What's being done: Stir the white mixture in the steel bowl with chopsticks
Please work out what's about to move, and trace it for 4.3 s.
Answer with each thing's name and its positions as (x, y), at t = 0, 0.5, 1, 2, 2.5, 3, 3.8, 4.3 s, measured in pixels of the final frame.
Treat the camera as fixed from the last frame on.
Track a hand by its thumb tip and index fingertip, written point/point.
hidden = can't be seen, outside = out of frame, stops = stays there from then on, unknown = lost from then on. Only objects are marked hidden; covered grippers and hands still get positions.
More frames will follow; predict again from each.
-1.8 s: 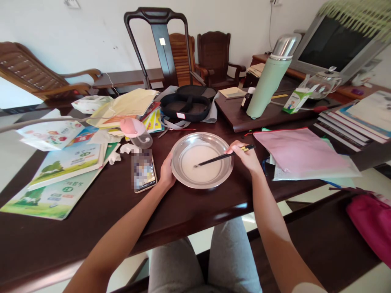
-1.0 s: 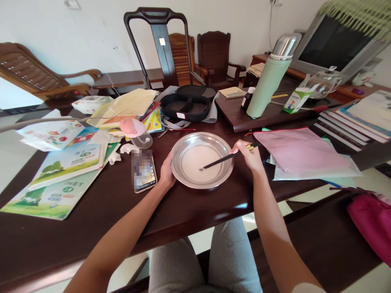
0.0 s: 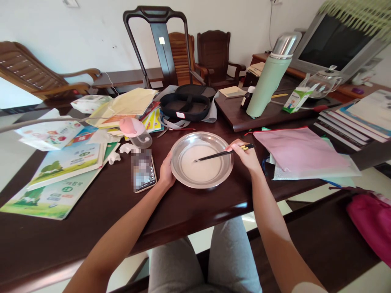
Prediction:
pair of black chopsticks: (225, 153) (226, 151) (229, 150) (237, 151) (236, 152) (232, 155) (236, 153) (231, 156)
right hand: (232, 144)/(228, 152) (232, 143)/(229, 151) (236, 140)/(233, 150) (243, 136)/(239, 150) (243, 137)/(239, 151) (238, 140)/(235, 153) (242, 138)/(237, 152) (237, 141)/(234, 153)

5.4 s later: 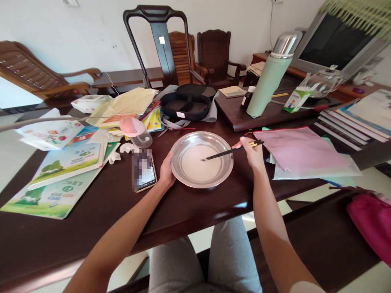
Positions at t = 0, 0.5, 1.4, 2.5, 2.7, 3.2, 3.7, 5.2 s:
pair of black chopsticks: (235, 151) (236, 152) (236, 154) (228, 151) (235, 153) (230, 155) (227, 155) (236, 151)
right hand: (239, 137)/(237, 150) (242, 136)/(239, 151) (241, 138)/(237, 152) (234, 141)/(232, 151) (240, 138)/(236, 152) (236, 141)/(234, 153) (234, 142)/(232, 153) (241, 137)/(238, 150)

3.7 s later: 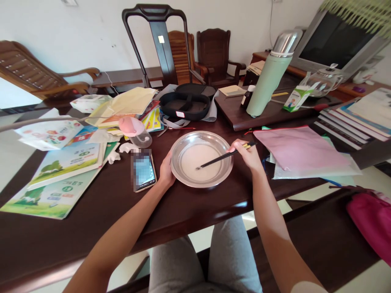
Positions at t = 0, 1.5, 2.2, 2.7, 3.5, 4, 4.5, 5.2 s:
pair of black chopsticks: (227, 155) (236, 150) (225, 152) (228, 151) (225, 155) (225, 152) (227, 152) (229, 157)
right hand: (234, 142)/(232, 153) (241, 136)/(238, 150) (232, 143)/(229, 152) (234, 141)/(231, 150) (231, 145)/(228, 154) (232, 143)/(230, 152) stops

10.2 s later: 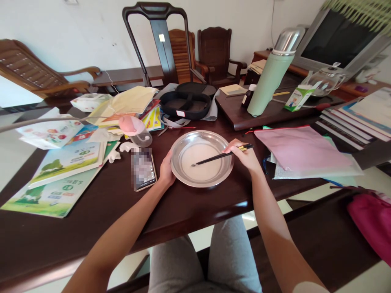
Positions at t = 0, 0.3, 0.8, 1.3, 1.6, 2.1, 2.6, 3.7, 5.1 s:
pair of black chopsticks: (224, 155) (233, 154) (227, 156) (223, 155) (231, 155) (228, 157) (229, 156) (228, 155) (234, 152)
right hand: (229, 146)/(227, 154) (237, 139)/(233, 152) (232, 144)/(229, 154) (228, 147)/(226, 155) (236, 140)/(233, 153) (233, 143)/(231, 155) (234, 142)/(232, 156) (235, 140)/(232, 154) (239, 137)/(234, 151)

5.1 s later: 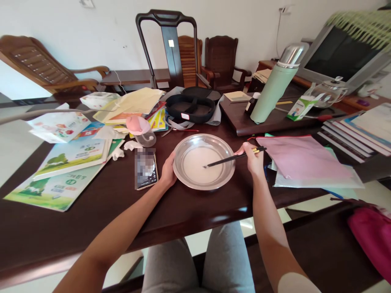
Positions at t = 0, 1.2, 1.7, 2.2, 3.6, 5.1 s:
pair of black chopsticks: (236, 157) (224, 158) (225, 158) (226, 157) (230, 154) (230, 161)
right hand: (242, 143)/(237, 156) (230, 151)/(227, 159) (231, 151)/(227, 158) (232, 149)/(229, 157) (236, 146)/(231, 154) (236, 147)/(234, 159)

